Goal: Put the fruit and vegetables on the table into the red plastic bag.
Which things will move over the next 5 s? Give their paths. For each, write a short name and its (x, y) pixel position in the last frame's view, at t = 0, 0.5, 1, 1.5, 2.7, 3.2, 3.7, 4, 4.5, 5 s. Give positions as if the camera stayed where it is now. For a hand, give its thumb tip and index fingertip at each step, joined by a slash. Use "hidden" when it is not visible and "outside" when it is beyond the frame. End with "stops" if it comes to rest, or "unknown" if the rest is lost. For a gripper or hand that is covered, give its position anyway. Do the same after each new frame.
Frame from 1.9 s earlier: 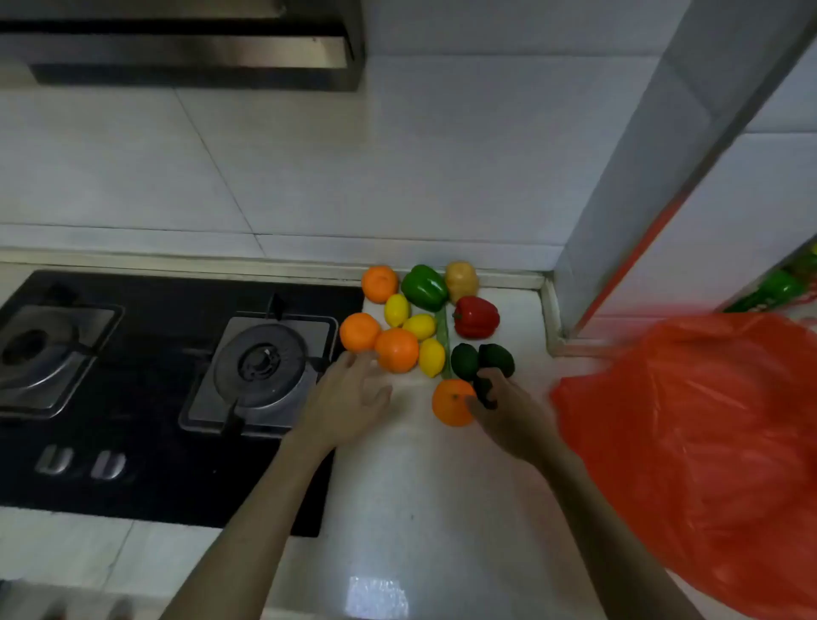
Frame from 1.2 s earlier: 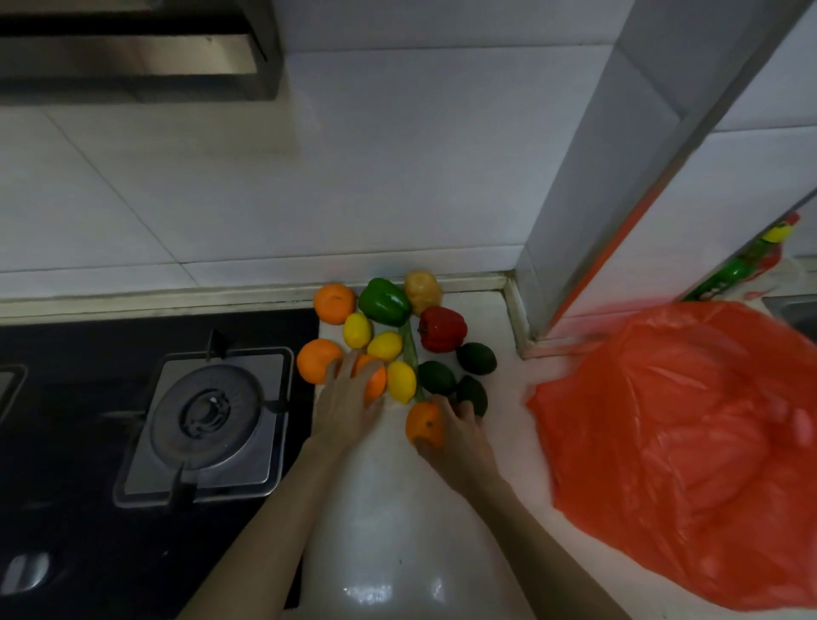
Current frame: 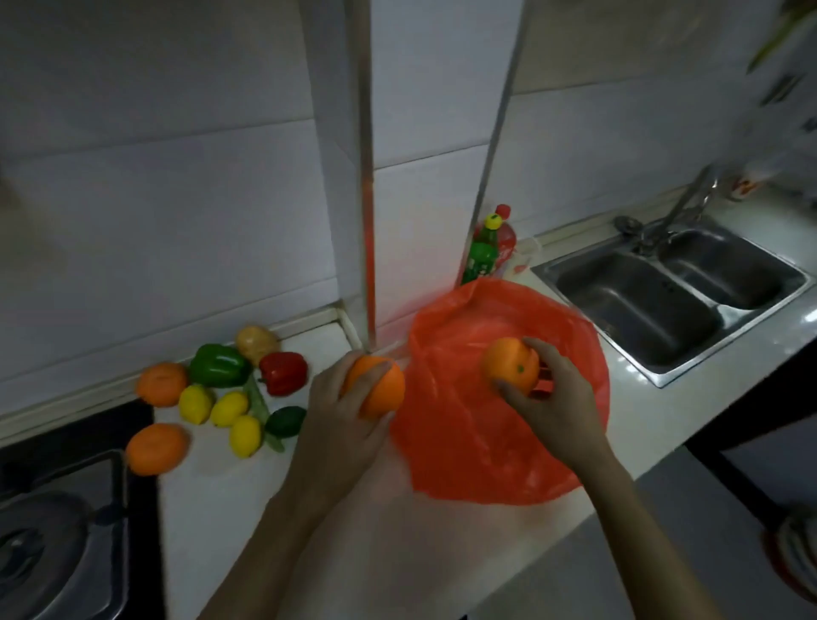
orange: (375, 385) (496, 350) (464, 361) stops
orange: (511, 366) (528, 345) (505, 350) stops
dark green lime: (286, 422) (286, 422) (286, 422) (286, 422) (286, 422) (289, 419) (297, 420) (287, 410) (316, 380) (480, 363)
dark green lime: (322, 423) (322, 423) (322, 423) (322, 423) (322, 423) (324, 421) (327, 420) (328, 410) (384, 363) (529, 365)
left hand: (395, 409)/(386, 361) (515, 363)/(509, 326) (478, 372)/(469, 342) (491, 368)/(469, 335) (277, 441)/(261, 409) (279, 418)/(279, 393) (297, 422)/(298, 406) (289, 409)/(286, 395) (327, 383)/(311, 356) (499, 368)/(488, 341)
right hand: (496, 383)/(521, 337) (527, 357)/(536, 325) (506, 355)/(513, 327) (511, 363)/(510, 331) (334, 406)/(331, 368) (320, 425)/(315, 399) (311, 431)/(315, 404) (315, 423)/(314, 390) (381, 384)/(375, 340) (535, 382)/(531, 346)

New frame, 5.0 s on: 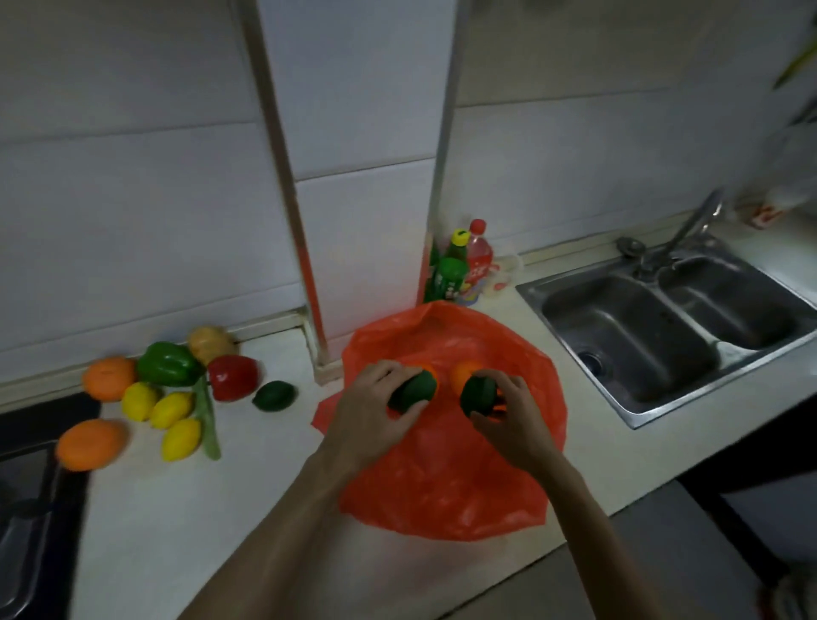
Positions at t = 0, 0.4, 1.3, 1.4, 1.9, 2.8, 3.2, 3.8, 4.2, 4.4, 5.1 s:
dark green lime: (412, 391) (437, 411) (419, 414) stops
dark green lime: (479, 395) (481, 404) (484, 413) stops
orange: (91, 445) (91, 445) (91, 445) (91, 445) (91, 445) (91, 445) (94, 443) (106, 438) (93, 439) (159, 422) (439, 412)
yellow lemon: (183, 438) (183, 438) (183, 438) (183, 438) (183, 438) (183, 438) (179, 437) (190, 434) (203, 408) (263, 390) (487, 410)
left hand: (424, 401)/(419, 370) (449, 418)/(447, 399) (412, 406)/(415, 391) (401, 406)/(405, 387) (258, 460)/(260, 432) (64, 485)/(65, 460) (91, 453)/(50, 420) (106, 452)/(91, 416) (102, 461)/(77, 412) (172, 445)/(145, 392) (457, 435)/(449, 379)
right hand: (474, 416)/(474, 377) (480, 421)/(478, 385) (483, 417)/(485, 377) (468, 409)/(470, 368) (343, 402)/(336, 357) (170, 443)/(182, 402) (152, 449)/(168, 406) (171, 451)/(167, 419) (190, 430)/(179, 394) (251, 415)/(247, 370) (479, 425)/(488, 388)

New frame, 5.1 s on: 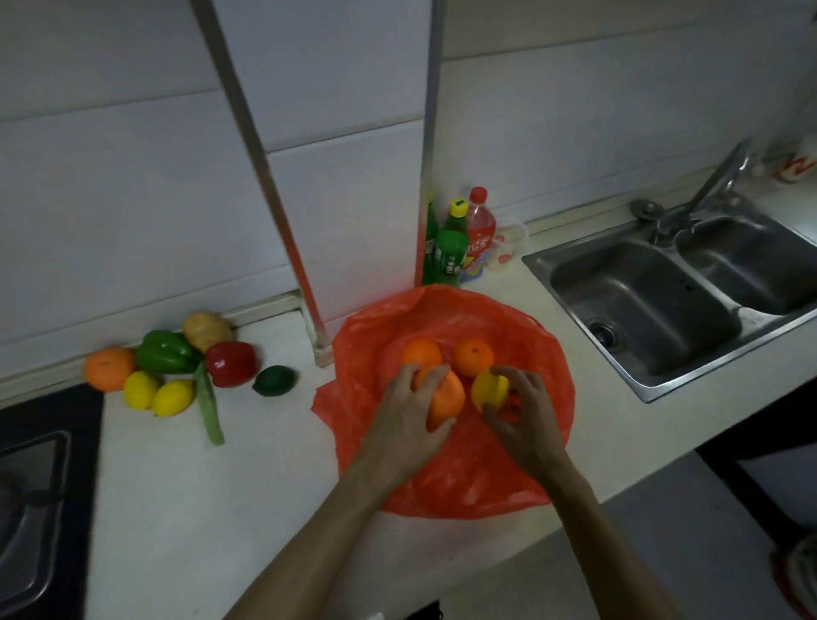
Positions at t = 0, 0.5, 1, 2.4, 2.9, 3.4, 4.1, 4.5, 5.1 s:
orange: (439, 394) (427, 439) (424, 443) hidden hidden hidden (418, 442) stops
yellow lemon: (490, 390) (488, 423) stops
yellow lemon: (172, 398) (172, 398) (172, 398) (172, 398) (176, 396) (190, 393) (201, 405) (317, 413) (404, 388)
red bell pepper: (231, 363) (231, 363) (231, 363) (231, 363) (230, 362) (231, 365) (254, 359) (388, 362) (450, 394)
left hand: (457, 418)/(447, 360) (444, 461)/(436, 408) (443, 462)/(431, 410) (144, 424)/(130, 393) (158, 407)/(169, 383) (173, 408)/(181, 381) (193, 428)/(182, 382) (319, 433)/(316, 384) (411, 400)/(412, 363)
right hand: (481, 406)/(490, 368) (487, 435)/(487, 403) (491, 440)/(489, 408) (233, 378)/(223, 339) (220, 377)/(216, 340) (213, 378)/(205, 349) (229, 391)/(238, 330) (370, 397)/(390, 334) (435, 411)/(454, 367)

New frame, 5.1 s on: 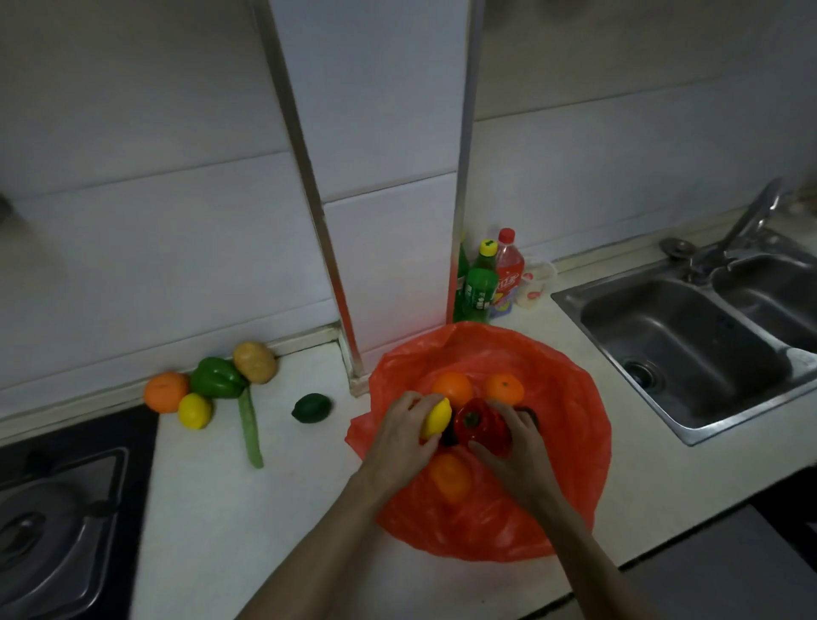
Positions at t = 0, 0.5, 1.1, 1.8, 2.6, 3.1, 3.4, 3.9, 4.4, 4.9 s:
yellow lemon: (435, 418) (416, 431) (425, 446) stops
yellow lemon: (195, 410) (195, 410) (195, 410) (195, 410) (195, 410) (202, 414) (196, 415) (190, 424) (257, 443) (405, 432)
potato: (254, 362) (254, 362) (254, 362) (254, 362) (254, 362) (253, 367) (257, 366) (258, 378) (339, 389) (500, 396)
left hand: (443, 430)/(444, 393) (426, 436)/(428, 412) (402, 421)/(396, 389) (202, 476)/(186, 443) (174, 430)/(166, 410) (203, 408)/(190, 387) (197, 411)/(181, 387) (187, 430)/(169, 398) (259, 456)/(244, 413) (417, 439)/(410, 398)
right hand: (466, 441)/(484, 398) (475, 439)/(489, 399) (477, 421)/(488, 380) (294, 416)/(294, 371) (242, 389)/(253, 345) (242, 383)/(238, 350) (243, 374)/(241, 344) (246, 398)/(239, 351) (325, 417)/(323, 360) (490, 423)/(498, 367)

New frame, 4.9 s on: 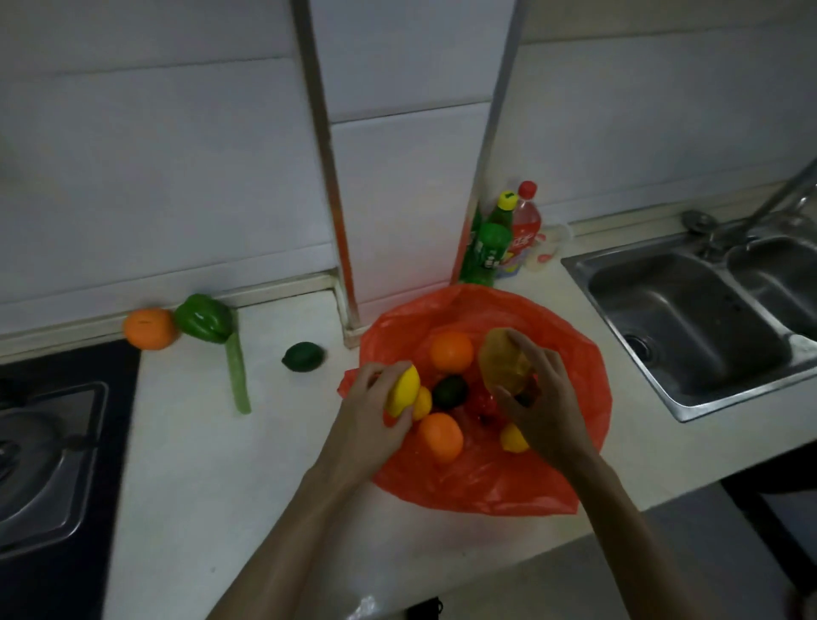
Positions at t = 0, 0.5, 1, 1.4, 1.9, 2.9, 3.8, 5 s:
yellow lemon: (402, 390) (429, 364) (424, 366) (414, 368) stops
potato: (504, 362) (488, 343) (489, 350) stops
orange: (151, 329) (151, 329) (151, 329) (151, 329) (151, 329) (151, 329) (155, 330) (347, 369)
green bell pepper: (204, 318) (204, 318) (204, 318) (204, 318) (204, 318) (204, 318) (203, 319) (444, 344)
left hand: (416, 399)/(412, 357) (436, 375)/(440, 340) (433, 377)/(433, 339) (386, 358)/(382, 323) (227, 393)/(212, 356) (114, 360)/(105, 327) (154, 339)/(146, 304) (354, 390)/(347, 338)
right hand: (493, 389)/(510, 332) (485, 357)/(497, 311) (483, 362)/(498, 318) (480, 374)/(490, 331) (325, 368)/(323, 310) (195, 331)/(194, 288) (191, 332)/(189, 290) (427, 370)/(452, 310)

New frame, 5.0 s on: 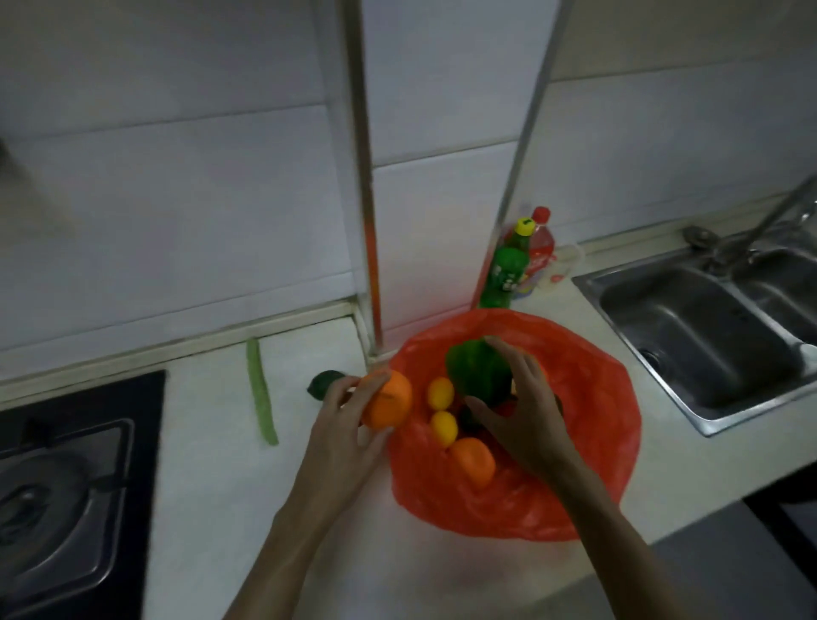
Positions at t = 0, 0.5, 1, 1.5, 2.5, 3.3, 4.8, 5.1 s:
orange: (386, 399) (487, 420) (491, 400) (481, 397) stops
green bell pepper: (479, 371) (572, 414) (566, 399) (568, 402) (586, 430) stops
long green bean pod: (260, 391) (260, 391) (260, 391) (260, 391) (260, 391) (255, 389) (271, 402) (339, 413)
dark green lime: (327, 385) (327, 385) (327, 385) (327, 385) (327, 385) (327, 385) (345, 410) (422, 431)
left hand: (397, 421)/(389, 370) (500, 442)/(503, 393) (505, 418)/(503, 373) (486, 412)/(480, 366) (273, 426)/(258, 388) (264, 417)/(254, 377) (276, 449)/(269, 396) (345, 455)/(345, 406)
right hand: (467, 397)/(488, 337) (564, 436)/(586, 383) (563, 413)/(582, 368) (568, 408)/(587, 369) (363, 391)/(363, 342) (308, 394)/(318, 362) (323, 437)/(331, 395) (405, 460)/(411, 420)

